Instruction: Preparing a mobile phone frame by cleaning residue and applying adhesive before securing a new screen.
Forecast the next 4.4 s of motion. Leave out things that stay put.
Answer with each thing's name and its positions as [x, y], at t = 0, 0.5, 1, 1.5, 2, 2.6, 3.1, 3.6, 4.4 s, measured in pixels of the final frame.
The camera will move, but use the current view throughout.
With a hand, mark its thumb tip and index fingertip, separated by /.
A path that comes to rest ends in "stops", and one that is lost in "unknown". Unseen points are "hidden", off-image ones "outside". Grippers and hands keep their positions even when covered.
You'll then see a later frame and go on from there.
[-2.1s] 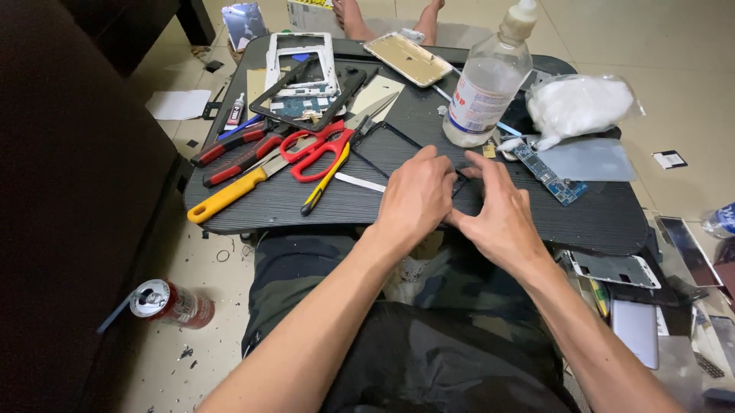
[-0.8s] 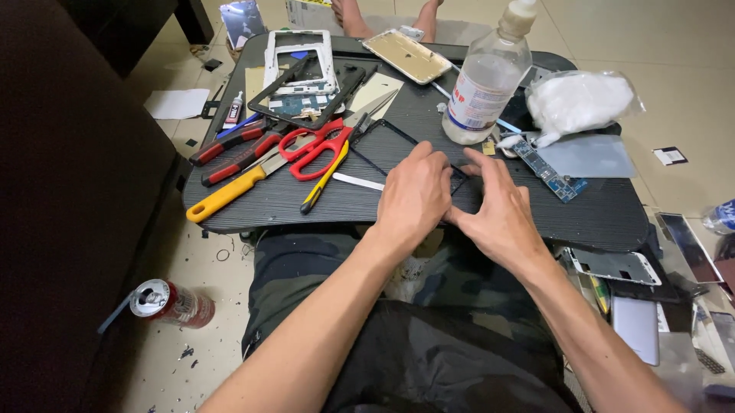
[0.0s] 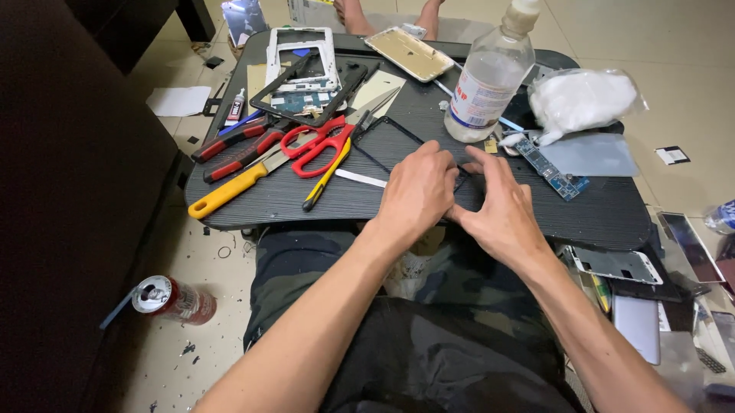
left hand: [451, 168]/[447, 172] [446, 166]/[440, 171] [449, 168]/[447, 171] [450, 170]/[447, 170] [449, 172]/[445, 171] [450, 173]/[447, 175] [444, 158]/[444, 154] [451, 166]/[455, 156] [456, 182]/[451, 179]
right hand: [443, 209]/[470, 149] [440, 208]/[469, 148] [443, 208]/[469, 148] [442, 210]/[477, 145] [442, 211]/[479, 145] [442, 210]/[486, 143] [464, 184]/[473, 163] [468, 190]/[483, 176] [473, 192]/[477, 180]

